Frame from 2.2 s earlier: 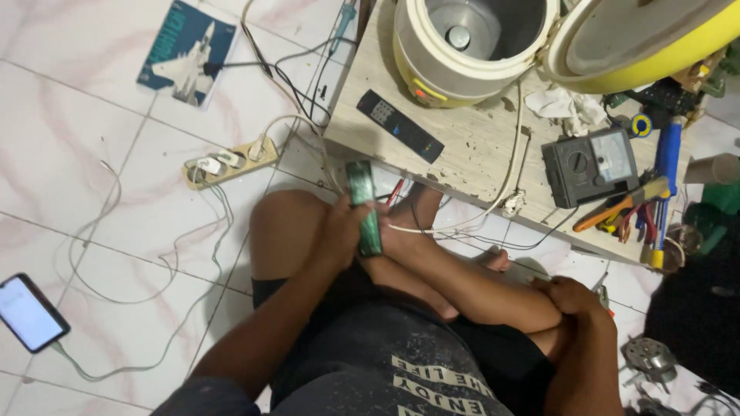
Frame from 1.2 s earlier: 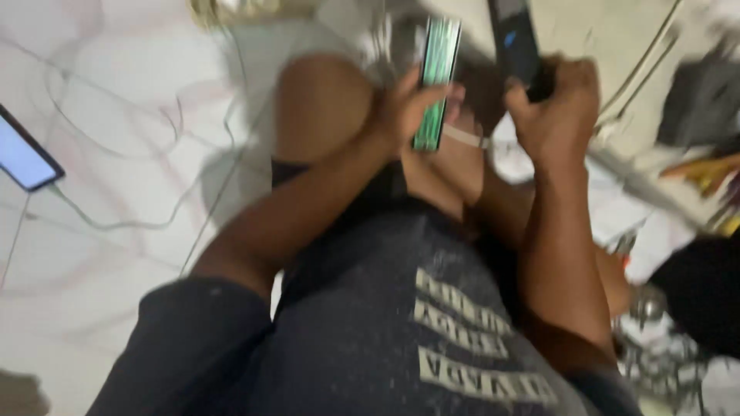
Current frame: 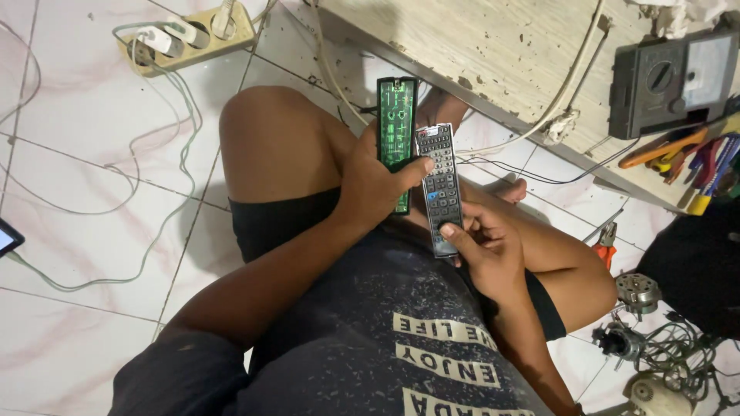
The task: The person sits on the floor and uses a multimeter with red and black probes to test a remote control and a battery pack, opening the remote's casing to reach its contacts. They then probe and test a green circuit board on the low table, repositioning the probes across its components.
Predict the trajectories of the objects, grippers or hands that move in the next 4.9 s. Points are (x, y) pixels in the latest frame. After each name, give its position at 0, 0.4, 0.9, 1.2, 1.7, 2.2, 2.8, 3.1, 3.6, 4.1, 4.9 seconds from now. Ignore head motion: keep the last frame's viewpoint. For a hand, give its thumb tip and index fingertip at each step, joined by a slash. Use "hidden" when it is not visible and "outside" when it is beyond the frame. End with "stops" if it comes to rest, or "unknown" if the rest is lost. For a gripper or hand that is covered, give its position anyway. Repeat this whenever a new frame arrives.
black remote control with keypad: (441, 190) (440, 180) (450, 204) (453, 203) (451, 204) (446, 201) (444, 203) (451, 198) (458, 177) (445, 172) (444, 173)
remote half with narrow green circuit board: (397, 143) (395, 130) (418, 153) (415, 157) (412, 161) (405, 160) (395, 153) (399, 152) (425, 168) (432, 167) (435, 168)
left hand: (427, 158)/(403, 134) (428, 155)/(395, 120) (443, 188)/(405, 130) (443, 183)/(419, 138) (436, 166)/(420, 157) (429, 158)/(417, 156) (422, 149)/(413, 142) (429, 151)/(419, 122) (430, 165)/(432, 155) (443, 175)/(451, 149) (446, 187)/(455, 152)
right hand: (445, 228)/(452, 206) (454, 231)/(457, 202) (452, 214)/(449, 208) (453, 224)/(454, 204) (457, 222)/(448, 196) (459, 221)/(446, 196) (464, 223)/(447, 194) (466, 220)/(450, 190) (466, 213)/(468, 174) (445, 215)/(456, 172) (443, 221)/(458, 181)

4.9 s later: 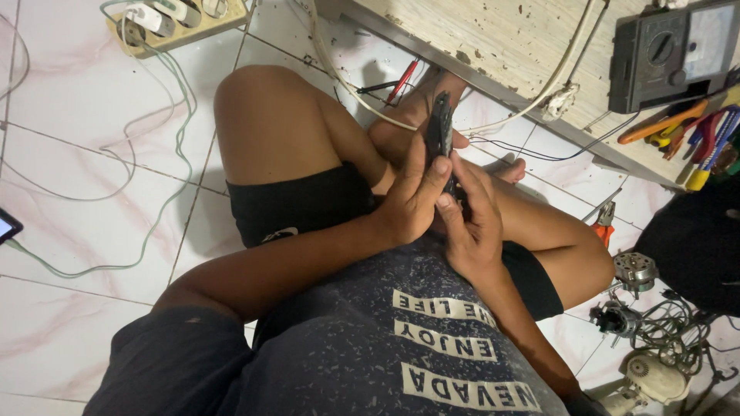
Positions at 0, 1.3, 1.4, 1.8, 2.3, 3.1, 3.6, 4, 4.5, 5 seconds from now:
black remote control with keypad: (443, 144) (415, 135) (416, 135) (416, 135) (411, 130) (410, 167) (429, 173) (441, 183) (448, 204) (459, 218)
left hand: (445, 159)/(454, 125) (410, 124)/(430, 99) (411, 123)/(433, 97) (404, 112)/(434, 96) (416, 106)/(431, 88) (425, 187)/(423, 164) (452, 198)/(455, 173) (431, 178)/(427, 142) (452, 217)/(452, 184) (475, 226)/(480, 207)
right hand: (442, 196)/(457, 154) (451, 204)/(452, 175) (444, 206)/(450, 180) (436, 211)/(442, 187) (447, 205)/(446, 180) (449, 212)/(470, 183) (449, 210)/(467, 189) (460, 216)/(474, 197) (459, 219)/(467, 210) (467, 235)/(484, 197)

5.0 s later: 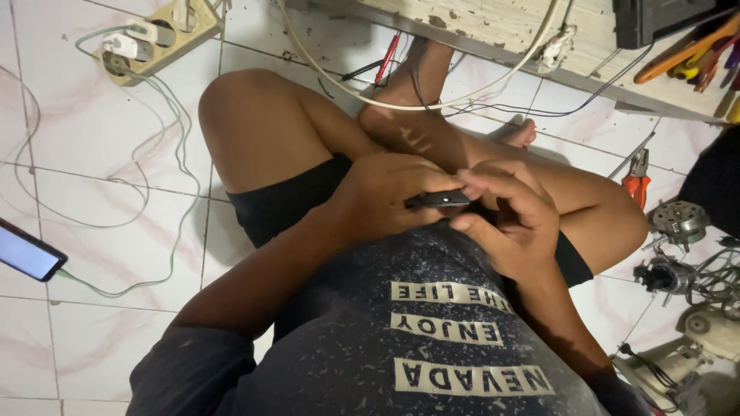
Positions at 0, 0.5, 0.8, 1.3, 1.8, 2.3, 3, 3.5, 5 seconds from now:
black remote control with keypad: (442, 200) (448, 198) (449, 200) (453, 193) (463, 195) (441, 191) (444, 198) (445, 200) (425, 173)
left hand: (457, 207)/(460, 186) (455, 213)/(460, 183) (454, 211)/(461, 183) (440, 207)/(457, 173) (445, 209)/(466, 175) (425, 203)/(442, 172) (437, 215)/(439, 186) (435, 212)/(441, 183) (383, 160)/(376, 138)
right hand: (453, 217)/(467, 173) (466, 207)/(472, 185) (456, 205)/(461, 186) (469, 207)/(479, 170) (472, 212)/(479, 178) (495, 202)/(502, 184) (465, 205)/(468, 191) (458, 212)/(466, 188) (473, 196)/(484, 165)

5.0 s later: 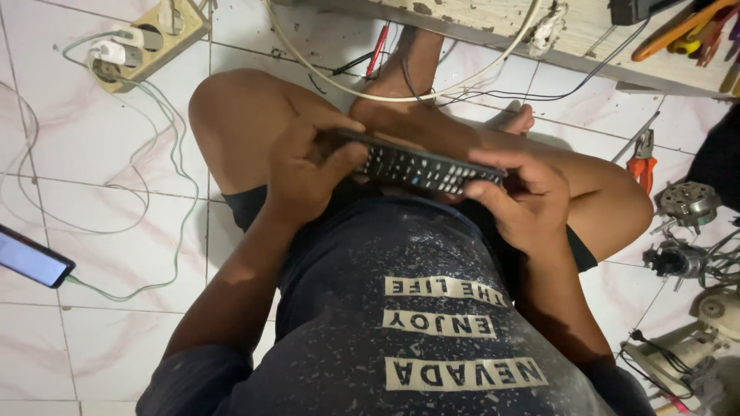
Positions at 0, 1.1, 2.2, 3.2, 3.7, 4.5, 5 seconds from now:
black remote control with keypad: (416, 165) (434, 154) (441, 152) (450, 151) (439, 157) (436, 162) (443, 164)
left hand: (371, 154)/(364, 132) (380, 153)/(372, 125) (362, 133)/(394, 116) (377, 139)/(400, 123) (398, 166)/(391, 144) (392, 163)/(387, 153) (408, 159)/(406, 150)
right hand: (466, 187)/(477, 155) (485, 166)/(516, 125) (516, 147)/(508, 131) (520, 150)/(523, 125) (493, 166)/(523, 124) (467, 186)/(507, 124) (488, 169)/(511, 148)

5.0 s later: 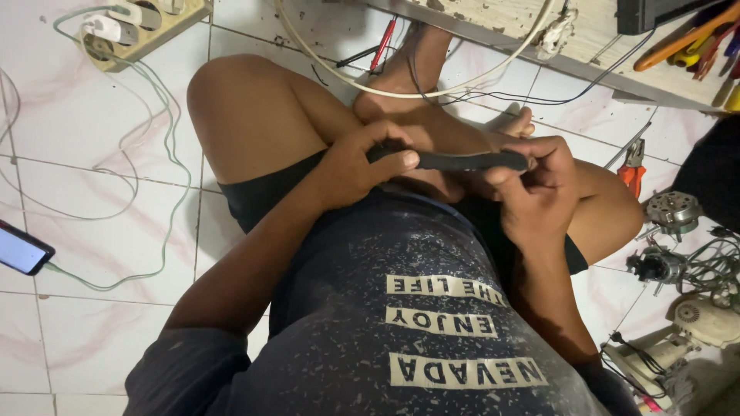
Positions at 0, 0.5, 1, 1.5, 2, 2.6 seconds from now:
black remote control with keypad: (449, 161) (452, 153) (442, 160) (444, 166) (442, 161) (451, 144)
left hand: (415, 154)/(412, 145) (420, 150)/(422, 137) (431, 175)/(432, 142) (419, 159)/(424, 137) (409, 135)/(420, 128) (415, 162)/(417, 131)
right hand: (493, 168)/(516, 147) (528, 153)/(517, 126) (512, 159)/(511, 144) (492, 165)/(494, 148) (522, 146)/(509, 133) (502, 147)/(504, 124)

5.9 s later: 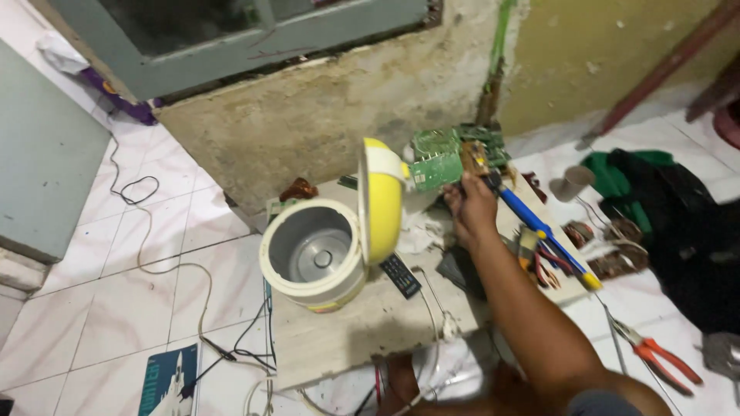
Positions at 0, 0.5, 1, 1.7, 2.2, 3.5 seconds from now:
green circuit board with blue wire: (437, 171) (418, 371) outside outside outside (382, 374)
right hand: (465, 178)/(461, 178) (463, 396)/(456, 379) outside outside outside (419, 350)/(413, 341)

